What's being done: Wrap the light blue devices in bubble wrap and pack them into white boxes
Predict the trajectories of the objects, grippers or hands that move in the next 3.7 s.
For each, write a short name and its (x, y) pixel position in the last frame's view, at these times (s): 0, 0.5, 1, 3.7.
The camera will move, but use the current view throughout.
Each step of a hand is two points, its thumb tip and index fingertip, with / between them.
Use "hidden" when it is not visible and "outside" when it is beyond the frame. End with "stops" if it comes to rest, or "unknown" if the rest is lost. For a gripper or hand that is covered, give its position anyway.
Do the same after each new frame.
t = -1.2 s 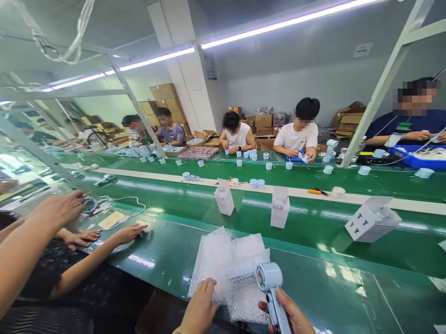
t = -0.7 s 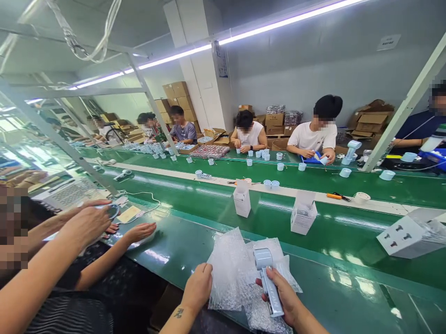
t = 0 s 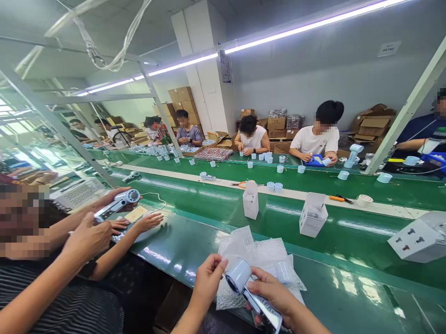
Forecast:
light blue handheld fan: (249, 291) (259, 305) (258, 313) (272, 239)
bubble wrap pouch: (235, 252) (243, 247) (244, 255) (264, 226)
left hand: (227, 262)/(226, 270) (232, 279)/(239, 277) (234, 277)/(238, 277) (260, 222)/(259, 213)
right hand: (247, 285)/(240, 273) (256, 296)/(249, 280) (255, 296)/(253, 288) outside

